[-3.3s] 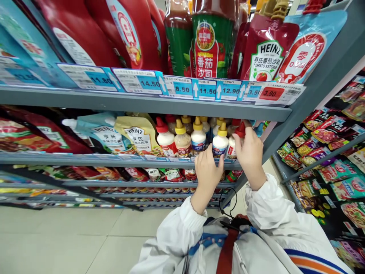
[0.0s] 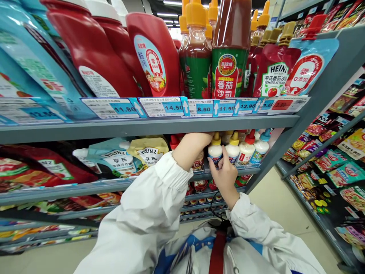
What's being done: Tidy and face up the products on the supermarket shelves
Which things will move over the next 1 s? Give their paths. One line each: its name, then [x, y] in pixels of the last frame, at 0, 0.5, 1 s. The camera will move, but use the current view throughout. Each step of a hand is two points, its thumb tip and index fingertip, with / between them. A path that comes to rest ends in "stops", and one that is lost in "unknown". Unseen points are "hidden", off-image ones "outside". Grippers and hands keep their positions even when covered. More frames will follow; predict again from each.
right hand: [211, 158]/[221, 147] [212, 159]/[222, 145] [287, 171]/[309, 166]

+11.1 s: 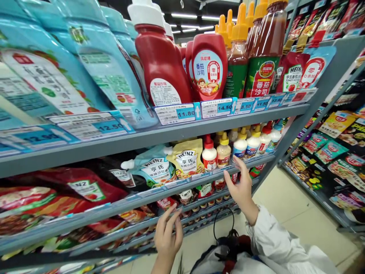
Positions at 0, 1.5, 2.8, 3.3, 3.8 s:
left hand: [175, 216]/[181, 210] [219, 159]/[205, 147] [214, 124]/[216, 128] unknown
right hand: [226, 171]/[233, 156] [250, 178]/[253, 169] unknown

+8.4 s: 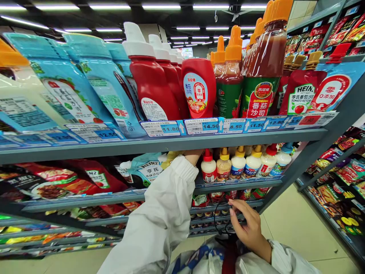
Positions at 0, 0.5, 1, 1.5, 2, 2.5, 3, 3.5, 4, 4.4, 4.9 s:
yellow Heinz dressing pouch: [170, 158] [170, 158] [170, 158] [170, 158] [180, 165] [186, 165] [190, 164] [177, 169] [186, 166] stops
right hand: [233, 210]/[228, 203] [232, 211]/[226, 204] [237, 192]/[234, 184] [218, 166]/[229, 155] [181, 179]/[192, 158] [173, 170]/[196, 154] [173, 172]/[199, 155] [156, 185]/[158, 167] [158, 191]/[157, 172] [149, 201]/[143, 188] [120, 181]/[136, 165]

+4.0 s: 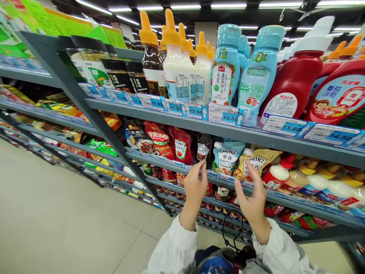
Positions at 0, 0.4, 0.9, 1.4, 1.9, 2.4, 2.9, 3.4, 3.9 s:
black Heinz sauce pouch: [203, 149] [203, 149] [201, 150] [200, 152] [195, 149] [188, 147] [196, 145] [185, 147] [185, 147]
left hand: [204, 166]/[205, 161] [185, 159]/[178, 151] [185, 153]/[172, 140] [186, 151]/[173, 142] [177, 152]/[172, 146] [163, 149]/[154, 139] [165, 148]/[158, 147] [140, 143]/[140, 140] [130, 125]/[130, 124]
right hand: [236, 181]/[246, 164] [224, 185]/[225, 173] [200, 158]/[210, 149] [205, 152]/[206, 154] [192, 161]/[203, 150] [184, 156]/[186, 146] [191, 155]/[195, 138] [158, 160]/[148, 148] [148, 148]/[150, 131]

